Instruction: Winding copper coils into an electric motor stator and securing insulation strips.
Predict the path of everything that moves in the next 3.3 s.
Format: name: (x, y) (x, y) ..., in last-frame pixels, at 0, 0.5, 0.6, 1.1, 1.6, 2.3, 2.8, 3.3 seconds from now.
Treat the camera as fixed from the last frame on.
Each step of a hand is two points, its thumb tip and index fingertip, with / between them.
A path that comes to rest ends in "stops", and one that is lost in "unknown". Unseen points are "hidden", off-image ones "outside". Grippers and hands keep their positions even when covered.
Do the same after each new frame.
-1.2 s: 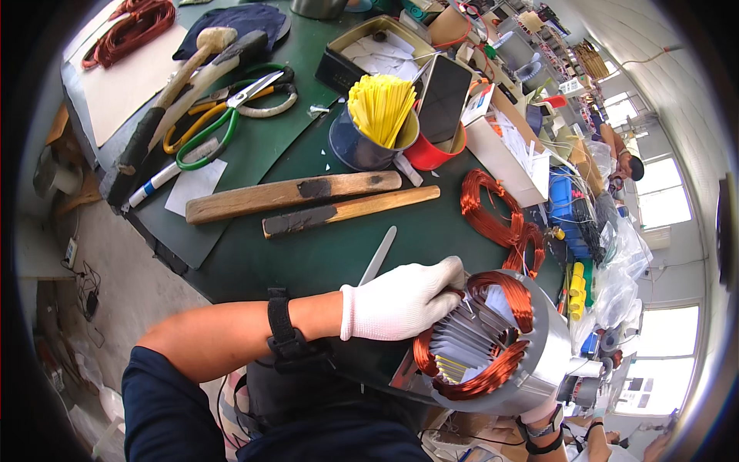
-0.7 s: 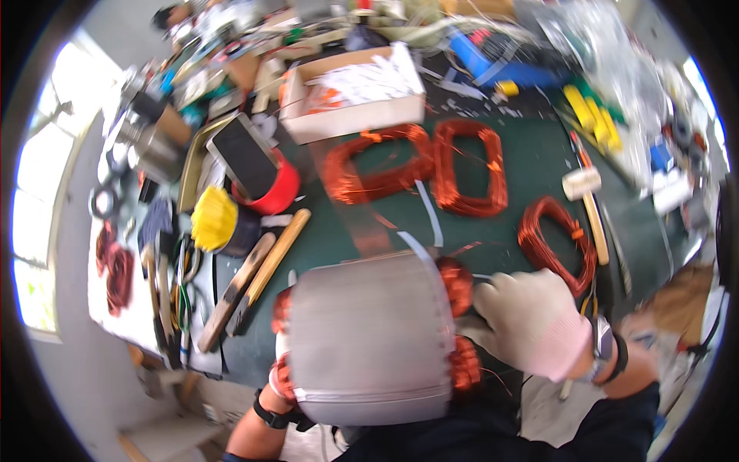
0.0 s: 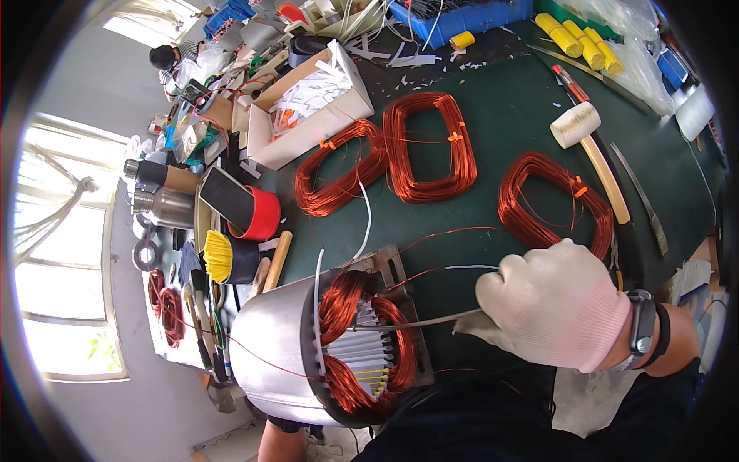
long thin metal slot-pressing tool: (436, 321) (451, 315) (471, 317) (446, 323) (493, 285) hidden hidden (606, 294)
left hand: (346, 301)/(356, 281) (343, 303)/(354, 283) (344, 308)/(355, 289) (342, 316)/(355, 299) (314, 323)/(320, 304) (320, 315)/(324, 300) (223, 207)/(191, 196) (248, 195)/(206, 181)
right hand: (470, 322)/(511, 297) (494, 323)/(536, 295) (511, 322)/(554, 300) (480, 329)/(526, 309) (500, 296)/(526, 275) (517, 303)/(519, 253) (524, 343)/(541, 293) (593, 339)/(591, 312)

